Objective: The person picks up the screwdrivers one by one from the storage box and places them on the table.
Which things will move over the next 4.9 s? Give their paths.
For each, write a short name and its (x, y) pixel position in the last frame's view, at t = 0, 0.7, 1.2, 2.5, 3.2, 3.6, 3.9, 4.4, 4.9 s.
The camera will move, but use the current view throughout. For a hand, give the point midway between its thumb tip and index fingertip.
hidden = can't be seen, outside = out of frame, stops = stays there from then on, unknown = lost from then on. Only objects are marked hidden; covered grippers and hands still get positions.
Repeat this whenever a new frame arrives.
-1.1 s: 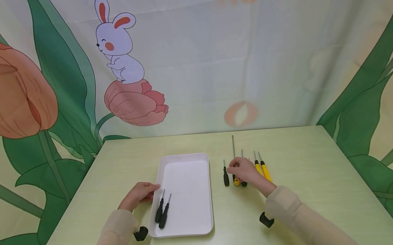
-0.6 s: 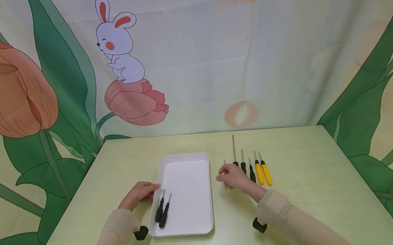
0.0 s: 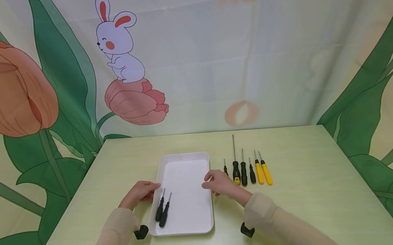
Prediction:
right hand: (199, 177) (188, 185) (185, 189) (173, 191) (169, 193) (166, 194) (164, 196) (162, 201) (162, 203)

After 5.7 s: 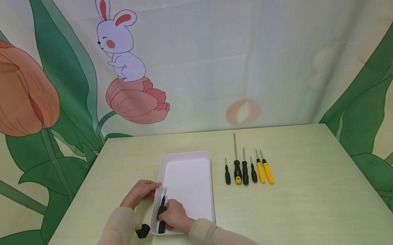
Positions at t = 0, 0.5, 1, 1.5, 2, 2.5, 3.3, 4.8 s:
small black screwdriver: (163, 218) (165, 218) (170, 215) (176, 209) (184, 202) (193, 195) (210, 184) (243, 167)
right hand: (162, 206) (163, 204) (167, 203) (173, 198) (180, 192) (188, 185) (203, 175) (232, 159)

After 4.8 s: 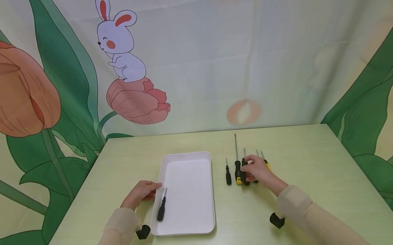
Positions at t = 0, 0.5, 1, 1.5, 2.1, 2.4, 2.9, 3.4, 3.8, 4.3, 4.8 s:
small black screwdriver: (244, 167) (250, 163) (260, 159) (268, 159) (273, 163) (274, 166) (275, 168) stops
right hand: (233, 160) (240, 155) (248, 151) (255, 151) (258, 156) (260, 157) (260, 160) stops

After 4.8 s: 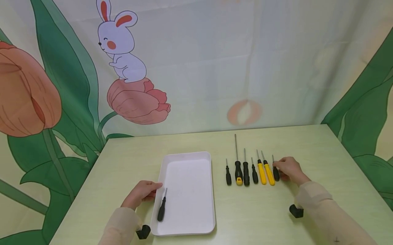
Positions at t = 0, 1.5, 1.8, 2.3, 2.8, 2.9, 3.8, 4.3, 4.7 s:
right hand: (263, 160) (250, 155) (244, 156) (233, 160) (223, 166) (222, 167) (202, 178) (190, 184) (184, 187)

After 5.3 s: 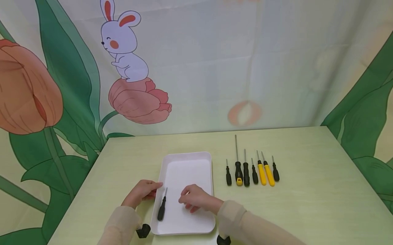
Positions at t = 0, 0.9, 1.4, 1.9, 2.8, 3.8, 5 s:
small black screwdriver: (163, 206) (163, 206) (163, 206) (162, 206) (160, 216) (160, 218) (177, 210)
right hand: (177, 191) (170, 192) (166, 192) (163, 194) (160, 203) (159, 209) (175, 203)

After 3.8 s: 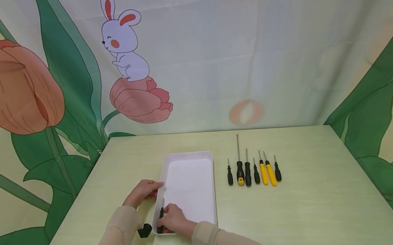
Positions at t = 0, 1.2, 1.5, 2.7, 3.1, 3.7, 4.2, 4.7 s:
small black screwdriver: (161, 218) (179, 210) (186, 204) (225, 177) (237, 168) (257, 160) (271, 158) (279, 159)
right hand: (160, 208) (176, 202) (183, 197) (216, 171) (228, 163) (245, 155) (258, 154) (265, 155)

